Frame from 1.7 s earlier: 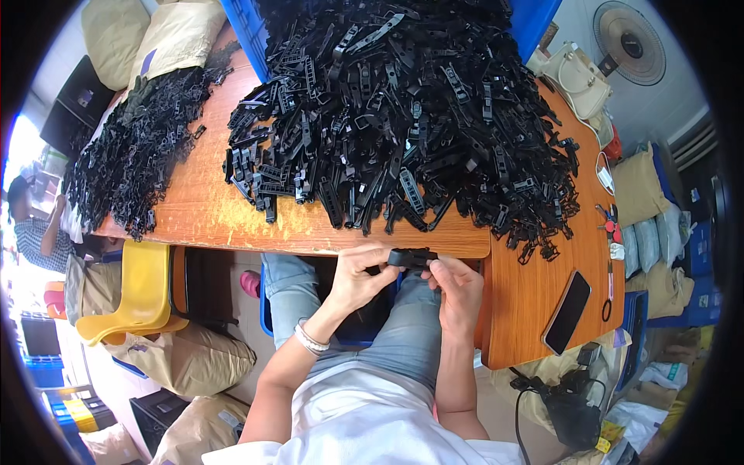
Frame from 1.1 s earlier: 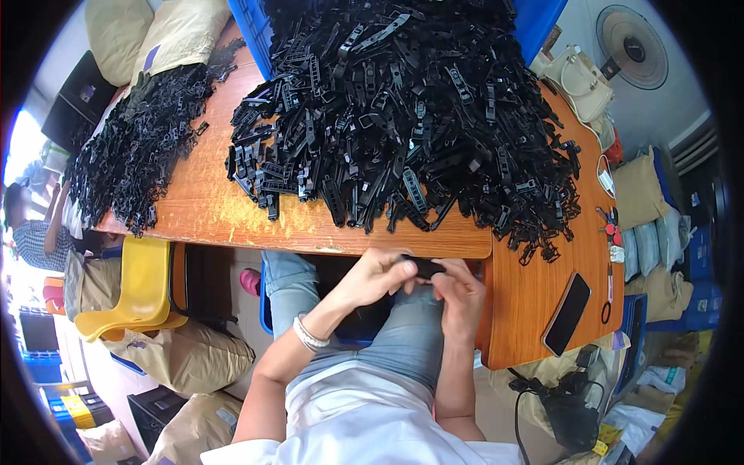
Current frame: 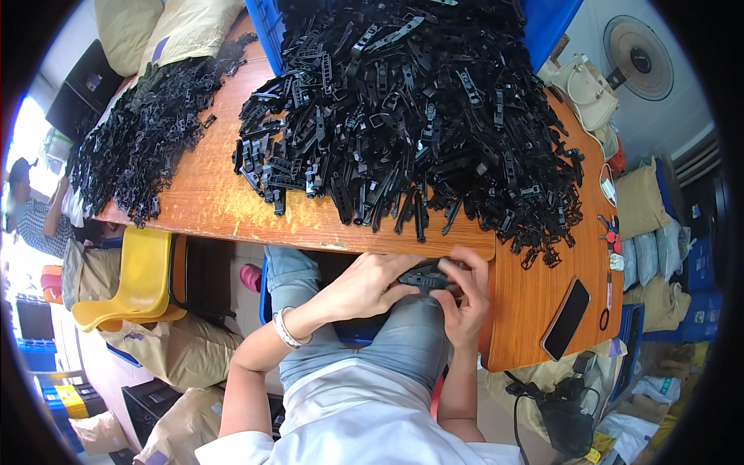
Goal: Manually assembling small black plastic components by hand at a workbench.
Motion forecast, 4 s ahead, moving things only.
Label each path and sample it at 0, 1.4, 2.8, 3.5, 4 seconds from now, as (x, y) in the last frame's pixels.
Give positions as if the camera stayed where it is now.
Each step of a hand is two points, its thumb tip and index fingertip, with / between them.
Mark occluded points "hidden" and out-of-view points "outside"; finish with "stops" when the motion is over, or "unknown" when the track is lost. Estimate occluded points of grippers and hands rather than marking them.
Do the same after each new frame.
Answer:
black plastic latch assembly: hidden hidden (445, 289) (456, 271) (455, 261)
left hand: (415, 289)/(418, 259) (288, 133)/(284, 135) (413, 235)/(414, 232) (443, 127)/(447, 123) (448, 111)/(433, 111)
right hand: (435, 282)/(445, 263) (521, 244)/(536, 238) (446, 299)/(444, 292) (470, 281)/(462, 277) (464, 273)/(461, 264)

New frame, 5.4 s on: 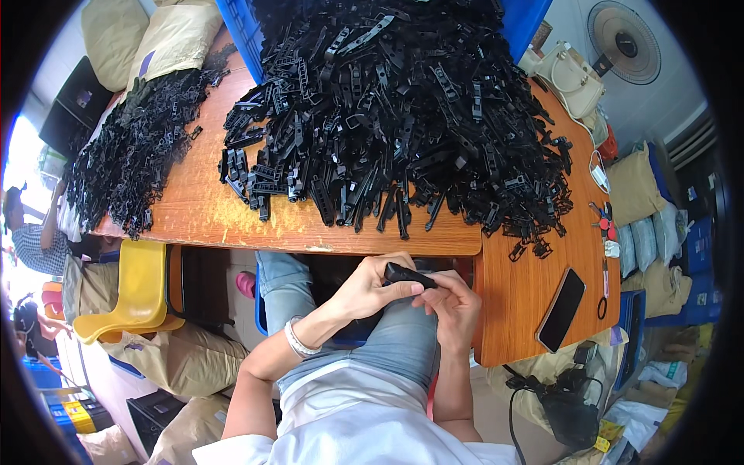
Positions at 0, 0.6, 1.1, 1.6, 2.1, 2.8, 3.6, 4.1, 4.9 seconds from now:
black plastic latch assembly: (409, 277) (437, 274) (415, 283) (404, 283) (370, 294) hidden hidden hidden hidden
black plastic latch assembly: hidden hidden hidden hidden hidden hidden (408, 277) (418, 285) (441, 257)
black plastic strip: (403, 216) (405, 234) (402, 265) hidden hidden hidden hidden hidden hidden
left hand: (420, 286)/(419, 287) (392, 238)/(401, 231) (382, 286)/(403, 249) (391, 297)/(397, 265) (352, 276)/(351, 254) (237, 138)/(232, 142) (392, 260)/(406, 269) (407, 257)/(411, 274) (411, 132)/(395, 135)
right hand: (420, 291)/(425, 279) (452, 281)/(449, 269) (432, 285)/(431, 274) (415, 284)/(418, 262) (396, 288)/(384, 274) (449, 273)/(442, 266) (418, 285)/(417, 277) (418, 296)/(422, 285) (447, 269)/(442, 265)

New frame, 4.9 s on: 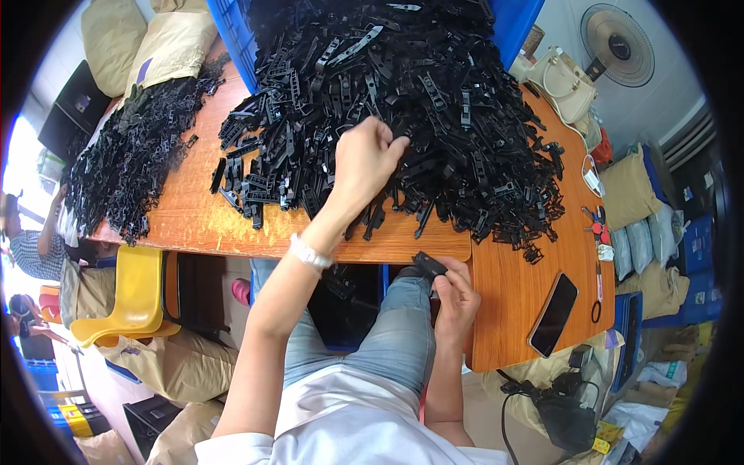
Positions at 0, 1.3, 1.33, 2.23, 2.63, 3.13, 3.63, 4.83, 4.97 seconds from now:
black plastic latch assembly: (430, 264) (402, 277) (402, 278) (439, 281) (408, 281) (403, 286) (399, 293) hidden hidden
black plastic strip: (424, 219) (424, 219) (424, 219) (421, 243) (422, 258) (406, 269) hidden hidden hidden
left hand: (400, 140)/(384, 144) (414, 286)/(407, 281) (415, 288)/(409, 284) (417, 247)/(428, 237) (416, 256)/(415, 250) (394, 299)/(397, 264) (394, 310)/(398, 280) (252, 127)/(249, 133) (248, 128)/(244, 134)
right hand: (436, 275)/(432, 272) (411, 295)/(418, 292) (413, 293)/(419, 289) (452, 288)/(451, 276) (424, 284)/(423, 273) (410, 295)/(420, 277) (409, 297)/(414, 276) (391, 311)/(382, 304) (389, 310)/(380, 304)

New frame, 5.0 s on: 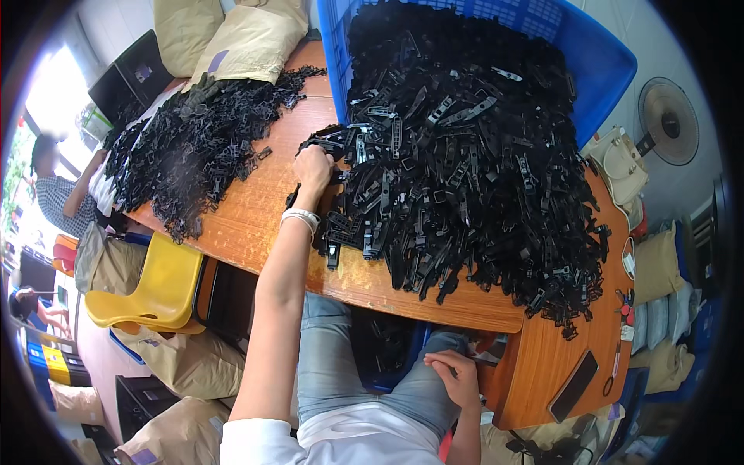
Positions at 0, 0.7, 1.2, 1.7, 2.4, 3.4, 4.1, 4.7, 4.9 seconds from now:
black plastic latch assembly: hidden (416, 332) (440, 327) (442, 332) (443, 331) (472, 340) (480, 331) (459, 333) (454, 338)
left hand: (327, 154)/(321, 159) (396, 320)/(400, 316) (441, 338)/(445, 316) (442, 342)/(447, 324) (442, 340)/(447, 316) (477, 195)/(469, 192) (460, 299)/(463, 303) (467, 337)/(466, 336) (464, 346)/(464, 344)
right hand: (436, 363)/(429, 356) (424, 347)/(435, 324) (461, 329)/(461, 312) (495, 278)/(496, 280) (455, 344)/(461, 338) (479, 348)/(477, 345) (488, 340)/(487, 333) (468, 345)/(474, 343) (466, 346)/(471, 337)

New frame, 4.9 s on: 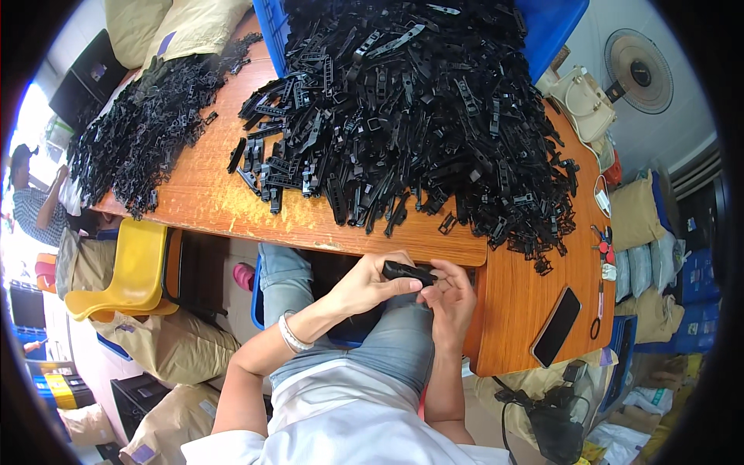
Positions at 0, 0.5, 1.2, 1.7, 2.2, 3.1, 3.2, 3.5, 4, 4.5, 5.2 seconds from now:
black plastic latch assembly: (408, 273) (429, 275) (421, 282) (414, 288) (394, 292) hidden hidden hidden hidden hidden hidden
black plastic strip: (396, 215) (402, 208) (405, 265) hidden hidden hidden hidden hidden hidden hidden hidden
left hand: (420, 281)/(420, 280) (405, 218)/(394, 215) (409, 289)/(412, 260) (403, 300)/(412, 264) (391, 309)/(394, 282) (257, 110)/(254, 97) (261, 116)/(258, 100) (255, 127)/(259, 124) (264, 108)/(263, 106) (309, 186)/(311, 164) (382, 268)/(383, 242)
right hand: (423, 281)/(428, 272) (444, 279)/(441, 270) (433, 286)/(438, 275) (419, 293)/(429, 273) (405, 295)/(408, 279) (405, 296)/(397, 291) (405, 293)/(397, 288) (400, 289)/(392, 284) (408, 294)/(401, 289) (450, 230)/(457, 229) (411, 262)/(414, 256)

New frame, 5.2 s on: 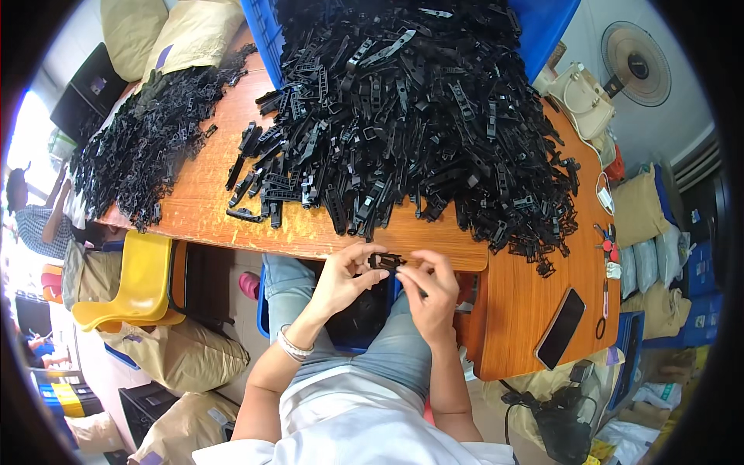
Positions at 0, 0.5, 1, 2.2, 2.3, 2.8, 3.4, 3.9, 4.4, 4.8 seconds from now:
black plastic latch assembly: (385, 262) (407, 274) (435, 280) (438, 261) (433, 263) (428, 266) (418, 276) (447, 272) (447, 272) (433, 280)
black plastic strip: hidden hidden hidden hidden hidden hidden hidden hidden (422, 212) (434, 265)
left hand: (382, 276)/(383, 251) (395, 258)/(404, 252) (429, 160)/(429, 156) (412, 254)/(407, 233) (411, 264)/(411, 240) (413, 272)/(420, 248) (429, 285)/(427, 279) (459, 195)/(455, 183) (423, 215)/(421, 201) (412, 286)/(435, 252)
right hand: (410, 270)/(413, 263) (415, 288)/(419, 280) (446, 287)/(441, 285) (455, 265)/(448, 262) (455, 266)/(445, 265) (445, 270)/(440, 270) (434, 282)/(437, 281) (461, 278)/(455, 270) (464, 279)/(458, 268) (449, 286)/(452, 273)

